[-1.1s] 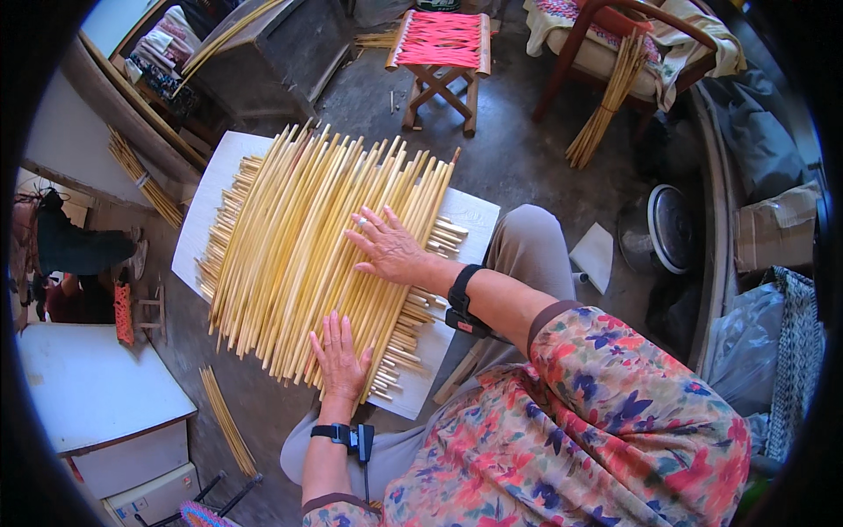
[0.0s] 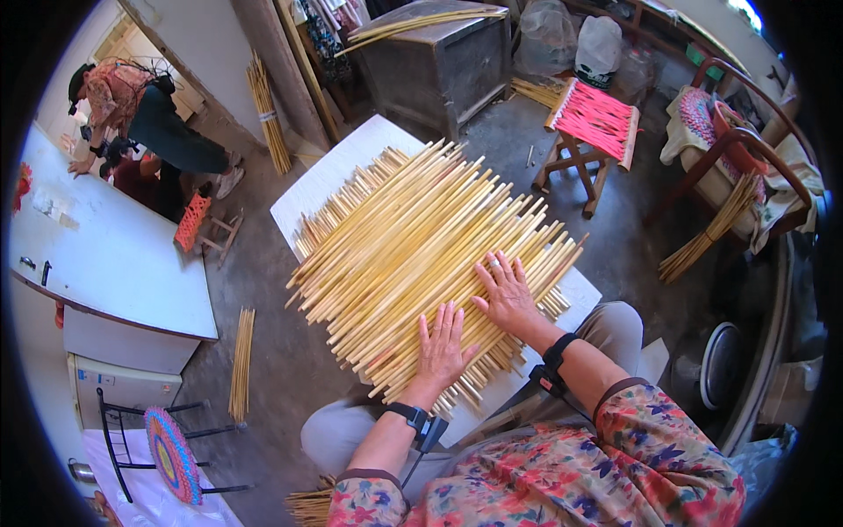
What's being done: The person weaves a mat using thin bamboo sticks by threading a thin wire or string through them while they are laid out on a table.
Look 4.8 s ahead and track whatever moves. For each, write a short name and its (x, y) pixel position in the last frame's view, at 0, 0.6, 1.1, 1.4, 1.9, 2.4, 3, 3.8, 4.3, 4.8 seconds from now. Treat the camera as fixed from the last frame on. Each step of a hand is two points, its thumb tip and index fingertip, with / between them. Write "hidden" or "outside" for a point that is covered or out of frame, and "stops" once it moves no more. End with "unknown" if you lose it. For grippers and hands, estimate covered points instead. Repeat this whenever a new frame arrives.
left hand: (477, 347)/(458, 310) (478, 349)/(459, 311) (438, 309)/(433, 290) (431, 259)/(407, 235) unknown
right hand: (473, 298)/(479, 265) (454, 314)/(453, 282) (454, 315)/(452, 281) (455, 319)/(452, 284) (460, 322)/(456, 286) (463, 323)/(458, 287) unknown

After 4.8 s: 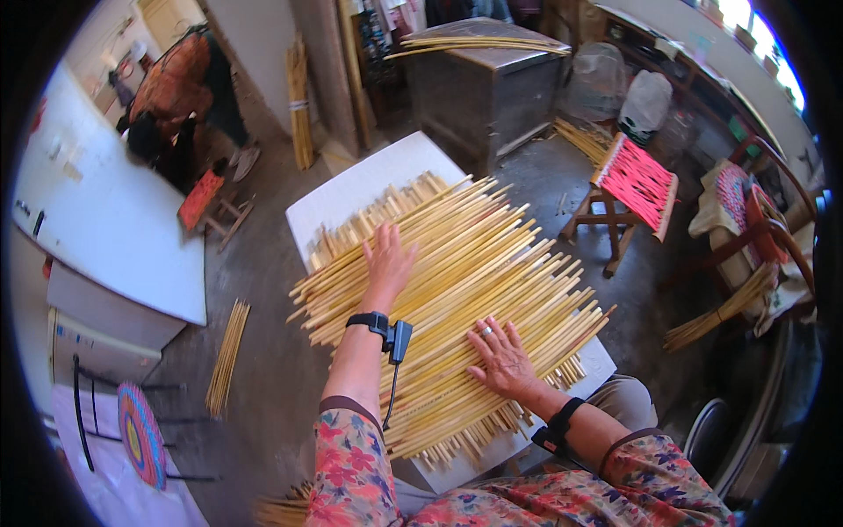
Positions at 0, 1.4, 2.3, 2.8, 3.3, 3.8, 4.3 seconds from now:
single thin bamboo stick: hidden hidden hidden hidden (336, 488) (320, 496) (245, 448)
left hand: (416, 249)/(394, 228) outside outside (353, 510)/(352, 507) (360, 487)/(360, 487) (336, 493)/(336, 493) (316, 504)/(312, 490)
right hand: (470, 370)/(471, 334) (510, 296)/(506, 277) (587, 312)/(588, 315) (599, 317)/(603, 323) (615, 328)/(622, 333) (616, 321)/(621, 324) (546, 353)/(545, 350)

